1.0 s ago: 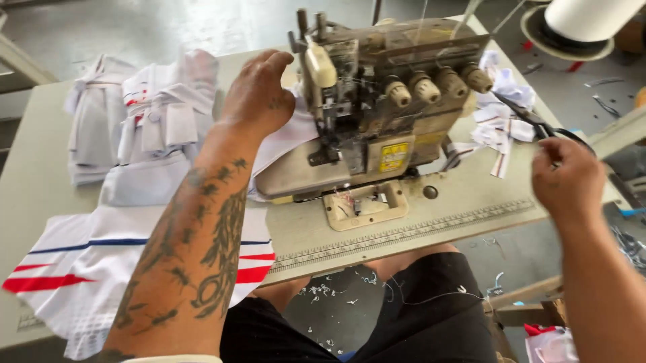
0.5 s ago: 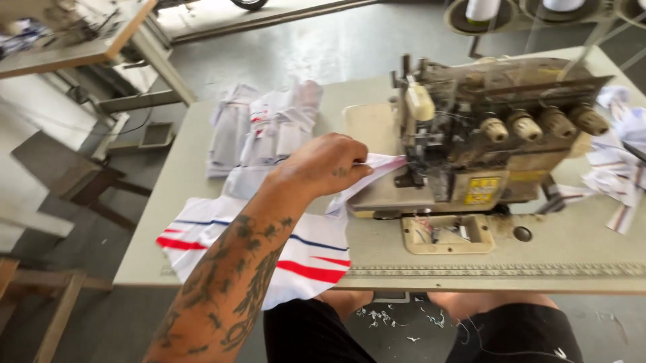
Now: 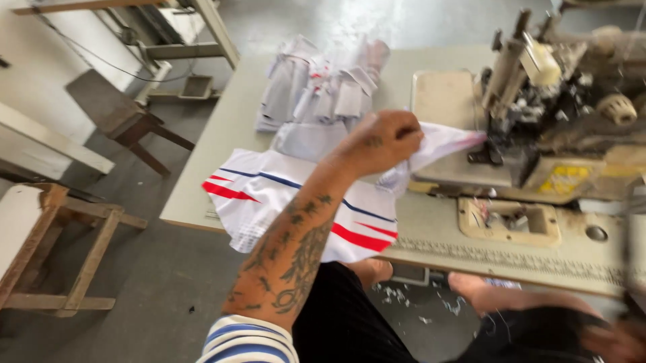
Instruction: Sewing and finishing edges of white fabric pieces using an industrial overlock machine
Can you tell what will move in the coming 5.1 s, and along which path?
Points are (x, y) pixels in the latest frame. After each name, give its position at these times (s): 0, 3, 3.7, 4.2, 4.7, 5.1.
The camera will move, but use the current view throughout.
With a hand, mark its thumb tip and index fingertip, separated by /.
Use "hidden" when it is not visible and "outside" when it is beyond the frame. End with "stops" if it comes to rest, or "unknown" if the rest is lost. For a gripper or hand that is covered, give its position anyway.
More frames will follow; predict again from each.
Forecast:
white fabric piece with red and navy stripes: (432, 147) (447, 92) stops
white fabric piece with red and navy stripes: (288, 200) (501, 315) (590, 362) outside (518, 323) (434, 181)
black-handled scissors: (636, 264) hidden outside stops
left hand: (418, 136)/(412, 143) (384, 249)/(372, 265) outside outside (434, 299)/(430, 299) (398, 148)/(397, 129)
right hand: (598, 320)/(598, 287) (631, 273)/(630, 260) outside/(610, 360) outside (645, 335)/outside outside

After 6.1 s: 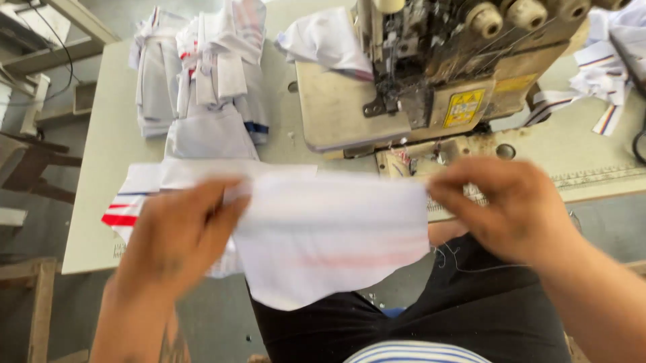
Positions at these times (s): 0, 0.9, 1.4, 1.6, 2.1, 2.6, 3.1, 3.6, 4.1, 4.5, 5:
white fabric piece with red and navy stripes: (328, 234) (373, 138) (372, 136) (374, 139) (376, 132) (371, 130) (374, 131) (374, 133) (375, 130) (366, 102) (336, 67)
left hand: (241, 201)/(239, 186) (353, 115)/(361, 113) (354, 129)/(359, 138) (356, 133)/(361, 132) (368, 146)/(363, 125) (380, 163)/(389, 125) (371, 150)/(386, 113) (376, 145)/(387, 113) (386, 145)/(385, 103) (389, 130)/(380, 89) (322, 33)/(314, 20)
right hand: (436, 193)/(436, 188) (417, 108)/(409, 108) (416, 126)/(407, 115) (417, 128)/(406, 117) (407, 134)/(403, 117) (418, 133)/(400, 120) (415, 145)/(397, 113) (389, 175)/(411, 153) (390, 171)/(395, 159) (400, 152)/(387, 147) (423, 161)/(431, 132)

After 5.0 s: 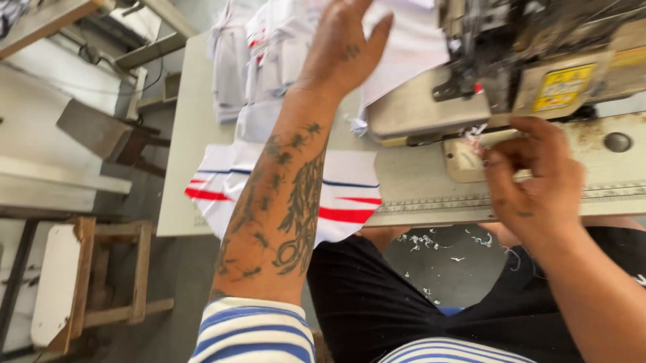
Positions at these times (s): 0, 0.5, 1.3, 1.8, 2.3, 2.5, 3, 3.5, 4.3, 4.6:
white fabric piece with red and navy stripes: (402, 52) (390, 40) stops
white fabric piece with red and navy stripes: (242, 192) (267, 198) (276, 211) (355, 255) (469, 278) (522, 283) (615, 341) (586, 346) (384, 186) (390, 173)
left hand: (389, 16)/(381, 2) (359, 165)/(354, 159) (297, 185)/(283, 166) (263, 263)/(255, 261) (350, 215)/(338, 221) (517, 287)/(469, 299) (572, 308)/(592, 231) (603, 339)/(569, 306) (241, 124)/(261, 115) (200, 101)/(206, 96)
right hand: (498, 157)/(511, 125) (501, 168)/(508, 144) (353, 160)/(334, 139) unknown

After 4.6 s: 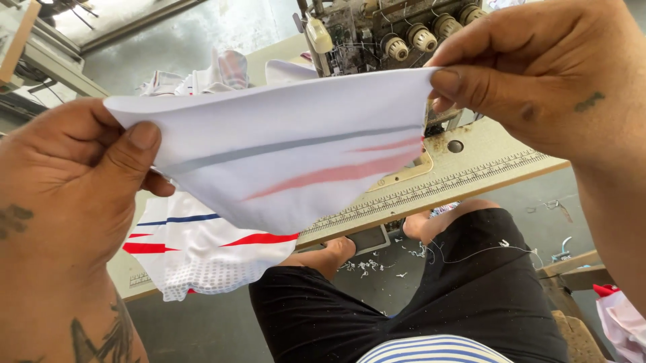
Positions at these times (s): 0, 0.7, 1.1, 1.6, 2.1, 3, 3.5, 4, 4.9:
white fabric piece with red and navy stripes: (288, 146) (298, 223) (334, 137) (341, 137) (339, 141) (345, 140) (346, 139) (347, 142) (341, 137)
left hand: (154, 126)/(157, 125) (211, 218)/(221, 217) (310, 127)/(313, 106) (319, 128)/(331, 110) (313, 129)/(326, 127) (344, 155)/(345, 129) (345, 155)/(350, 125) (346, 154)/(349, 124) (352, 144)/(340, 119)
right hand: (432, 83)/(432, 65) (395, 180)/(391, 177) (365, 125)/(366, 120) (369, 115)/(367, 108) (372, 131)/(365, 121) (376, 134)/(363, 127) (377, 144)/(363, 127) (365, 163)/(368, 132) (367, 170)/(358, 172)

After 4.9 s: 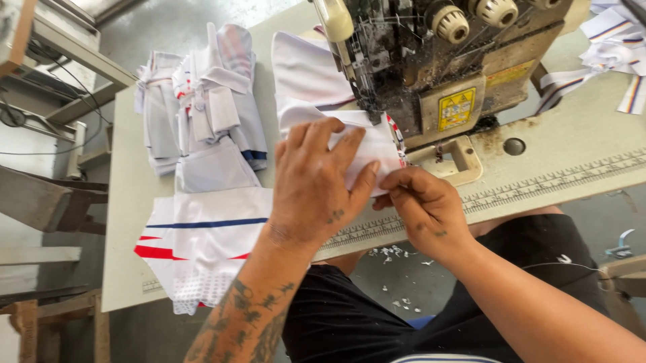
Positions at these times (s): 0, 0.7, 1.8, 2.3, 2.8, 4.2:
white fabric piece with red and navy stripes: (361, 146) (307, 58) (304, 77) stops
white fabric piece with red and navy stripes: (210, 240) (210, 240) (504, 292) (429, 289) (489, 251) (518, 311)
left hand: (374, 164)/(359, 130) (333, 80)/(333, 64) (455, 335)/(470, 324) (315, 316)/(321, 301) (363, 276)/(328, 311) (503, 355)/(489, 325)
right hand: (394, 187)/(383, 189) (401, 166)/(404, 135) unknown

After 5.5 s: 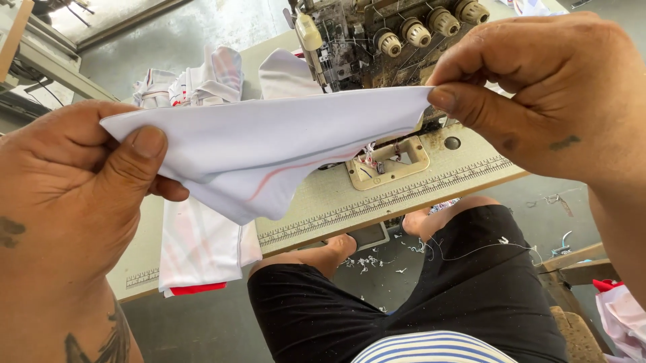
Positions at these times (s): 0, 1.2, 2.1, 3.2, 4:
white fabric piece with red and navy stripes: (268, 146) (315, 154) (327, 144) (336, 139) (336, 141)
left hand: (154, 131)/(160, 123) (294, 127)/(294, 109) (309, 141)/(319, 131) (344, 165)/(347, 132) (348, 159)/(344, 120)
right hand: (428, 85)/(434, 90) (363, 125)/(364, 121) (365, 137)/(358, 126) (381, 143)/(367, 129) (367, 164)/(371, 119)

